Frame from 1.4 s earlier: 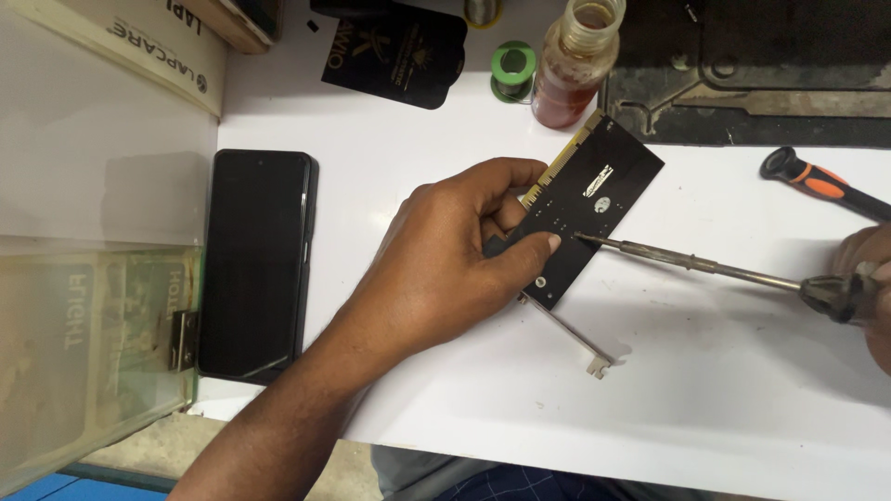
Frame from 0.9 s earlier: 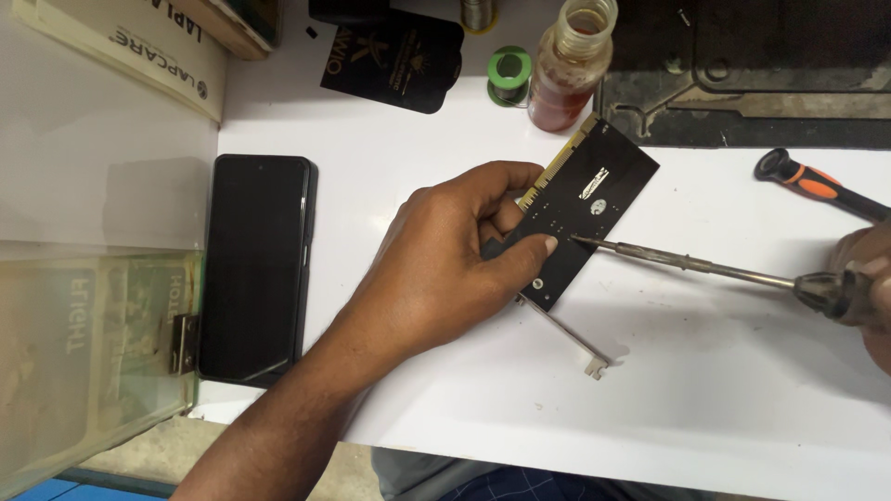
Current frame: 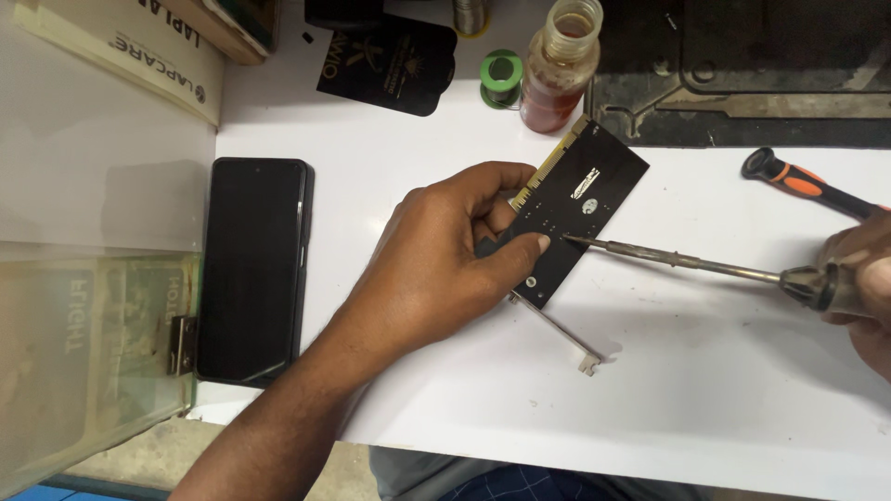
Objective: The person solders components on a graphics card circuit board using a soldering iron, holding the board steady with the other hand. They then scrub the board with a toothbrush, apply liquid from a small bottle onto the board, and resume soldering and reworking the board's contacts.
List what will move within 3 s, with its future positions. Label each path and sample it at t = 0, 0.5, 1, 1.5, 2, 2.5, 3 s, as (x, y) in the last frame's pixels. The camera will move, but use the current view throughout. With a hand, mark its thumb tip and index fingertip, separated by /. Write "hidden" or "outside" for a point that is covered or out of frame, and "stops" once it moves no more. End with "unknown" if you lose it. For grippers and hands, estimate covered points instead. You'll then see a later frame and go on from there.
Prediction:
right hand: (832, 273)/(851, 303) (854, 261)/(839, 278) (827, 271)/(860, 310) (832, 275)/(868, 318) (834, 279)/(881, 325) (827, 283)/(858, 313) (833, 292)/(844, 303)

